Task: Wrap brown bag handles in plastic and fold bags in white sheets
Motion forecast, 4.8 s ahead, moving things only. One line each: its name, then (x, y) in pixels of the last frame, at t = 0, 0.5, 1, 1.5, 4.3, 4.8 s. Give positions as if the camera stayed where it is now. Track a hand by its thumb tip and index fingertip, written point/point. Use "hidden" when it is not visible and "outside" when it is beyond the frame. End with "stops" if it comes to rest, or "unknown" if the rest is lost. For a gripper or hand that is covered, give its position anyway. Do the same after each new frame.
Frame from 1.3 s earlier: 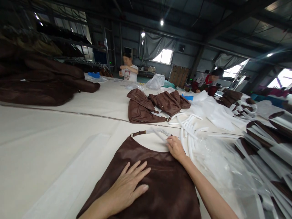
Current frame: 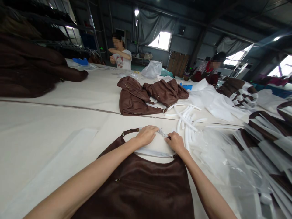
brown leather shoulder bag: (137, 186) (140, 190) (134, 199) outside (93, 185) (67, 210)
left hand: (154, 135)/(159, 130) (157, 135)/(158, 137) (140, 138)/(143, 136) (153, 205)/(161, 199) (168, 174)/(163, 175) (167, 177)/(163, 176)
right hand: (167, 139)/(167, 140) (174, 150)/(175, 149) (169, 147)/(169, 149) (188, 208)/(186, 194) unknown

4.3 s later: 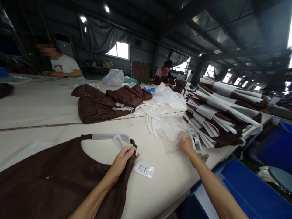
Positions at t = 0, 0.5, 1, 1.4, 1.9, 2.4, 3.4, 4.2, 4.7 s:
brown leather shoulder bag: (62, 179) (31, 211) outside outside outside outside outside (23, 216) (26, 212)
small white wrapping sheet: hidden hidden hidden (143, 155) (141, 150) (138, 156) (134, 156) (133, 155) (132, 156)
left hand: (135, 149)/(134, 154) (134, 150)/(133, 154) (133, 150)/(134, 152) (131, 150)/(132, 153) (129, 151)/(127, 155) (130, 152)/(129, 154) (131, 153)/(132, 152) (123, 150)/(123, 153) (127, 148)/(127, 148)

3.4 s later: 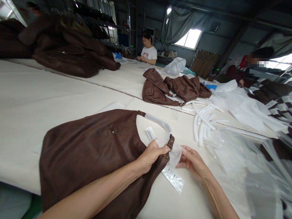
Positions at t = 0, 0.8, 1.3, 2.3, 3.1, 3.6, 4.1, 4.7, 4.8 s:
brown leather shoulder bag: (98, 155) (101, 146) (102, 145) (98, 154) (96, 158) (97, 154) (101, 149) stops
small white wrapping sheet: (173, 154) (172, 152) (171, 151) (169, 147) (165, 141) (168, 146) (170, 150) stops
left hand: (172, 149)/(172, 147) (165, 140)/(163, 141) (170, 142)/(168, 140) (169, 147)/(169, 144) (171, 147)/(171, 140) (170, 150)/(168, 148) (169, 151)/(167, 150) (172, 150)/(170, 154) (172, 151)/(170, 158)
right hand: (183, 148)/(177, 149) (174, 143)/(172, 143) (173, 145)/(172, 144) (178, 158)/(175, 150) (167, 142)/(169, 139) (171, 149)/(169, 147) (178, 147)/(171, 148) (176, 146)/(173, 155) (175, 147)/(175, 157)

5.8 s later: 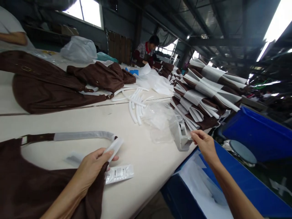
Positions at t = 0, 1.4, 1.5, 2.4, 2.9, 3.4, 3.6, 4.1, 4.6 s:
brown leather shoulder bag: (36, 189) (58, 183) (59, 182) (58, 186) (25, 204) outside outside outside outside
piece of clear tape: (189, 131) (190, 148) (189, 147) (196, 142) (190, 148) (190, 156) (168, 147) (113, 155) (113, 153)
right hand: (189, 134)/(188, 135) (195, 145)/(192, 146) (193, 145)/(192, 148) (199, 142)/(201, 145) (192, 147)/(193, 151) (194, 155)/(195, 161) (171, 145)/(171, 149) (116, 154)/(119, 162) (117, 154)/(119, 161)

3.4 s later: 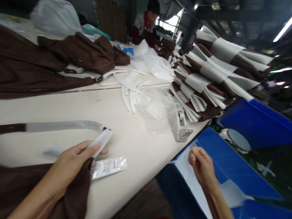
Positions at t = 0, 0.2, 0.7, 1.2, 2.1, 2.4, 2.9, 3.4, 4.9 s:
brown leather shoulder bag: outside outside outside outside hidden hidden outside outside (60, 185)
small white wrapping sheet: (108, 142) (109, 142) (110, 143) (108, 145) (112, 146) (121, 143) (131, 137) stops
piece of clear tape: (189, 149) (164, 143) (100, 149) (99, 148) hidden hidden hidden hidden hidden
right hand: (194, 150)/(194, 155) (169, 141)/(168, 145) (103, 149)/(109, 157) (103, 149)/(109, 156) (95, 149)/(100, 151) (108, 135)/(111, 136) (117, 153)/(113, 150) (88, 192)/(68, 185) unknown

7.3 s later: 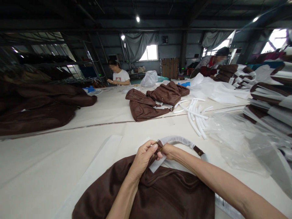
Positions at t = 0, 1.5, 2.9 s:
brown leather shoulder bag: (148, 192) (144, 204) (139, 190)
small white wrapping sheet: (158, 159) (163, 150) (164, 150)
left hand: (159, 145)/(159, 149) (162, 150)/(162, 152) (159, 152)/(160, 151)
right hand: (151, 143)/(154, 148) (172, 150)/(170, 152) (165, 147)/(164, 151)

